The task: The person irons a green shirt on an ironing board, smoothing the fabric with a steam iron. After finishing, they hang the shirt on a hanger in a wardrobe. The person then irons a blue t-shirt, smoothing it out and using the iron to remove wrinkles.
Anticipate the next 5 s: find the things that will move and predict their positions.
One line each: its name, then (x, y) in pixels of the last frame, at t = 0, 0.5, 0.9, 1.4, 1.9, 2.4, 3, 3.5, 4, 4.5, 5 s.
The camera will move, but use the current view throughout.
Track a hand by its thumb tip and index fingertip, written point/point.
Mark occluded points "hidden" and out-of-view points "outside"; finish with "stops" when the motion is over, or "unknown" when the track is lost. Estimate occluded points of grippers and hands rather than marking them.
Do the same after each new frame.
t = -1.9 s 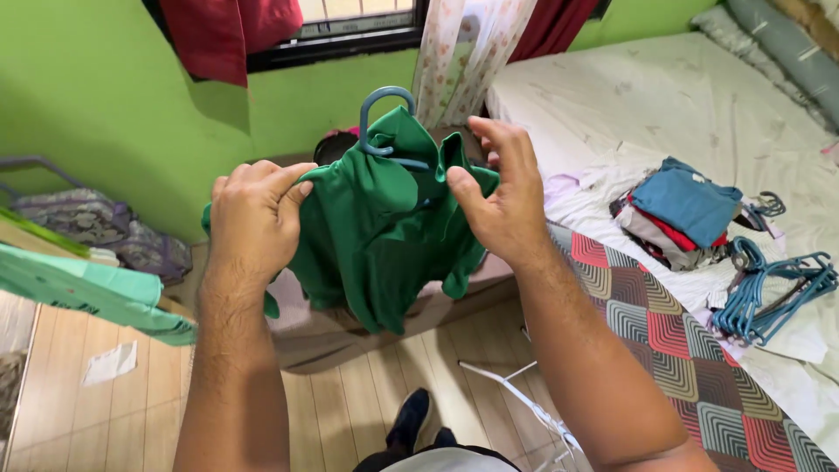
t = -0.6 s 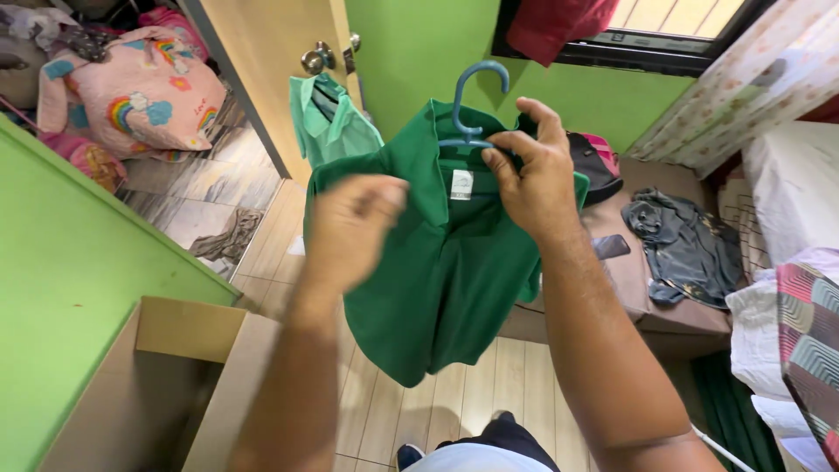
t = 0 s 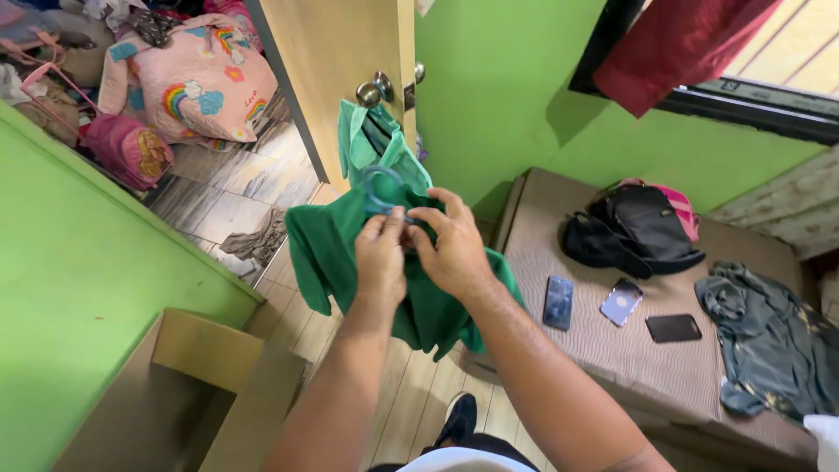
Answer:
green polo shirt on a blue hanger: (404, 273) (355, 218) (341, 202) (338, 206) (348, 217) (342, 212) hidden hidden hidden hidden hidden
left hand: (397, 208)/(405, 217) (328, 175)/(335, 172) (342, 164)/(348, 167) (359, 182)/(366, 180) (357, 195)/(355, 194) (474, 258)/(479, 245) (731, 459)/(752, 454) outside outside outside outside
right hand: (414, 232)/(414, 211) (405, 227)/(406, 214) (389, 212)/(392, 202) (401, 232)/(404, 224) (404, 238)/(408, 235) (512, 271)/(514, 273) outside outside outside outside outside

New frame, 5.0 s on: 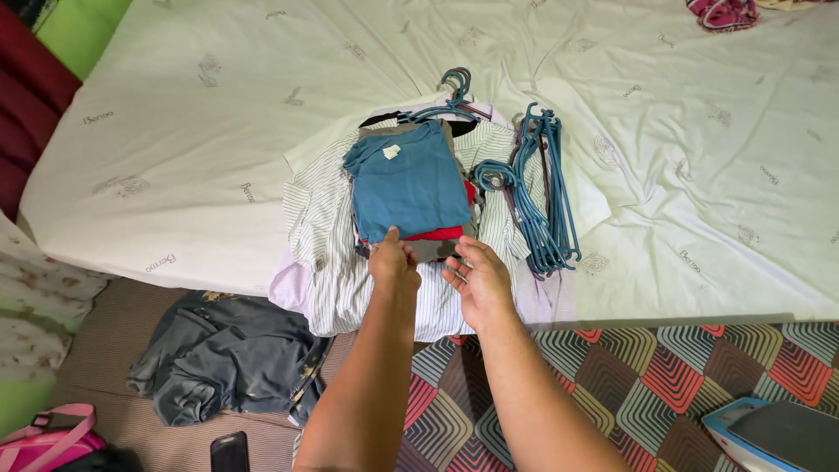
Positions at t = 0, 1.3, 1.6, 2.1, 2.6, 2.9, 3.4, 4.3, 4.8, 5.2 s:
blue t-shirt: (408, 181) (587, 407) (654, 465) outside (527, 461) (472, 437) (466, 453) outside outside outside
left hand: (392, 229)/(393, 239) (578, 376)/(553, 355) outside outside (326, 462)/(316, 441) (295, 425)/(272, 408) outside/(555, 466) outside outside outside
right hand: (465, 248)/(464, 240) (636, 409)/(616, 371) (740, 456)/(675, 407) outside/(583, 463) (671, 462)/(673, 420) (625, 463)/(681, 448) outside outside (714, 429)/(699, 414) outside

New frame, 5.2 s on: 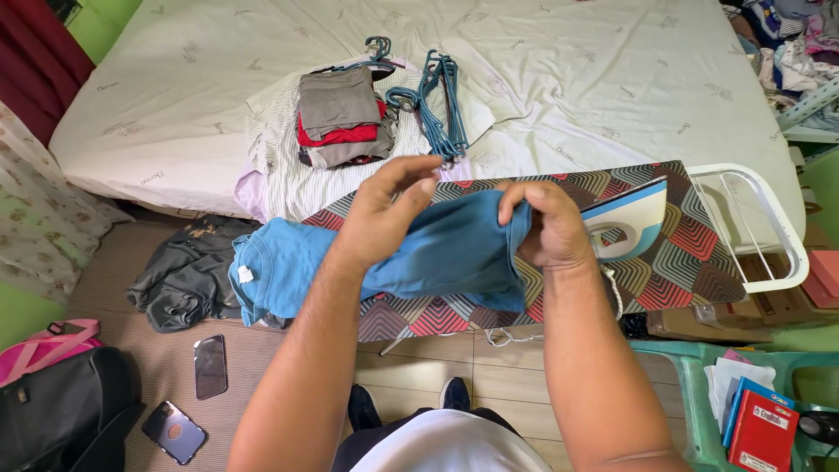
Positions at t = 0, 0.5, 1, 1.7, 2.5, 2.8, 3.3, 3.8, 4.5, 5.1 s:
blue t-shirt: (387, 260) (488, 262) (494, 248) (529, 274) (568, 261) (555, 259) (546, 299) (556, 345) (505, 340) (457, 307)
white and blue steam iron: (624, 224) (624, 224) (624, 224) (631, 226) (726, 219) (740, 240) stops
left hand: (434, 190)/(442, 172) (397, 255)/(400, 244) (391, 190)/(388, 194) (529, 207)/(531, 214) (547, 187)/(547, 194) (494, 171)/(495, 177) (360, 250)/(367, 223) (300, 285)/(295, 276) (299, 250)/(298, 248) (372, 273)/(348, 240)
right hand: (519, 200)/(509, 218) (682, 156)/(690, 192) (655, 215)/(651, 215) (630, 244)/(636, 239) (707, 244)/(747, 263) (685, 260)/(700, 246) outside outside (813, 274)/(838, 277) (629, 262)/(641, 254)

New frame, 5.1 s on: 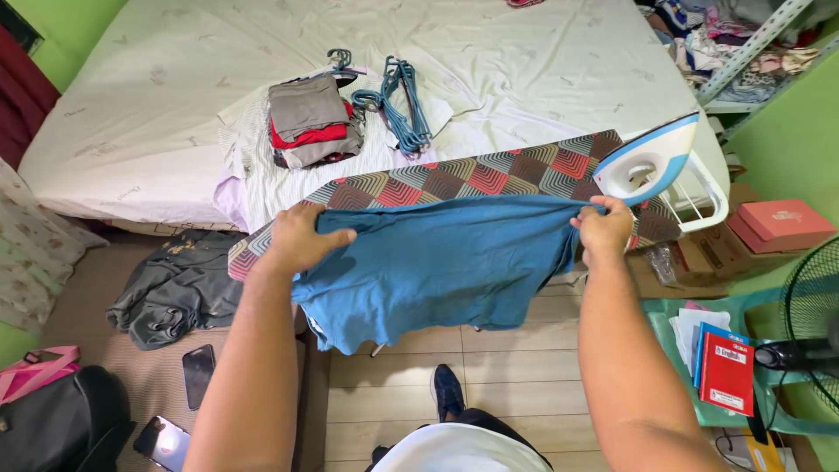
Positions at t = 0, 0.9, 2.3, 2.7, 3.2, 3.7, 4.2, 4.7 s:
blue t-shirt: (433, 265) (413, 268) (395, 284) (407, 324) (403, 336) (398, 252) (396, 231) (392, 225)
left hand: (348, 237)/(321, 210) (335, 245)/(311, 242) (227, 229)/(237, 246) (238, 255)/(238, 267) (244, 281)/(237, 272) (272, 174)/(265, 171) (292, 142)/(283, 139) (286, 203)/(259, 189)
right hand: (582, 208)/(592, 199) (546, 209)/(558, 208) (610, 225)/(604, 213) (631, 231)/(625, 223) (612, 237)/(604, 230) (579, 180)/(574, 175) (533, 168)/(538, 162) (506, 164)/(523, 141)

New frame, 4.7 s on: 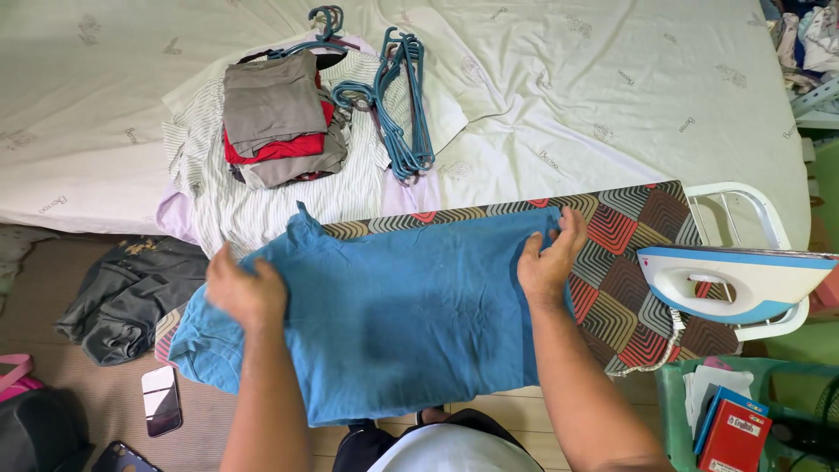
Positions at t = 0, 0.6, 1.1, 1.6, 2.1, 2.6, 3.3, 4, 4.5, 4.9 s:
left hand: (260, 262)/(225, 247) (203, 288)/(199, 292) (373, 228)/(368, 227) (339, 227)/(332, 233) (331, 221)/(321, 222) (417, 307)/(407, 270) (372, 327)/(349, 289) (276, 336)/(247, 304) (345, 315)/(316, 282) (445, 336)/(422, 294)
right hand: (537, 234)/(564, 209) (478, 243)/(515, 215) (455, 247)/(489, 210) (443, 252)/(491, 210) (498, 218)/(522, 200) (420, 283)/(433, 251) (465, 299)/(495, 270) (528, 324)/(558, 297) (647, 311)/(701, 330) (727, 278)/(748, 281)

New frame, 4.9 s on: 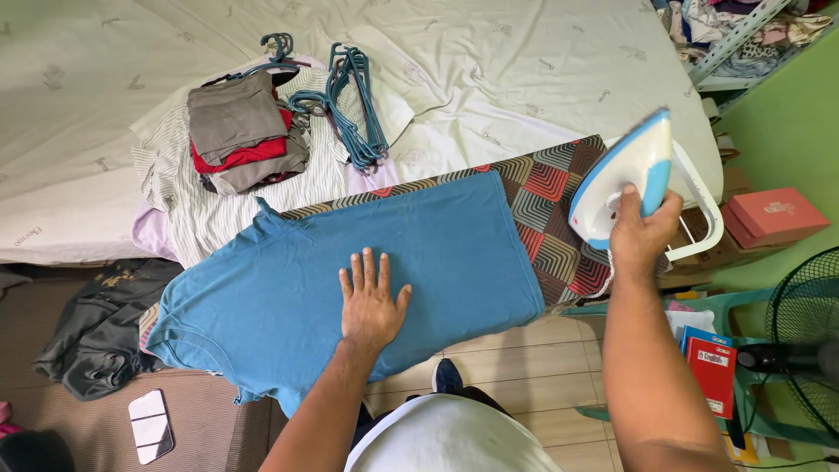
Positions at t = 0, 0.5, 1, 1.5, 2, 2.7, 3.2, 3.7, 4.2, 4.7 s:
blue t-shirt: (354, 282) (354, 282) (354, 282) (354, 282) (354, 282) (354, 282) (333, 259) (344, 250) stops
white and blue steam iron: (624, 181) (515, 254) (490, 247) (498, 278) (491, 229) (476, 241) (472, 230) (479, 223) (487, 219) (485, 212)
left hand: (406, 288)/(380, 255) (466, 313)/(434, 260) (465, 316)/(430, 259) (463, 316)/(428, 258) (461, 317)/(427, 257) (418, 189)/(413, 181) (418, 178)/(413, 181) (453, 173)/(441, 174) (451, 171)/(441, 172) (447, 170)/(439, 171)
right hand: (627, 187)/(644, 188) (508, 225)/(523, 197) (482, 211)/(491, 190) (482, 256)/(482, 230) (480, 195)/(486, 172) (464, 220)/(464, 197) (459, 211)/(460, 189) (469, 195)/(478, 177) (482, 188)/(490, 171) (471, 187)/(472, 168)

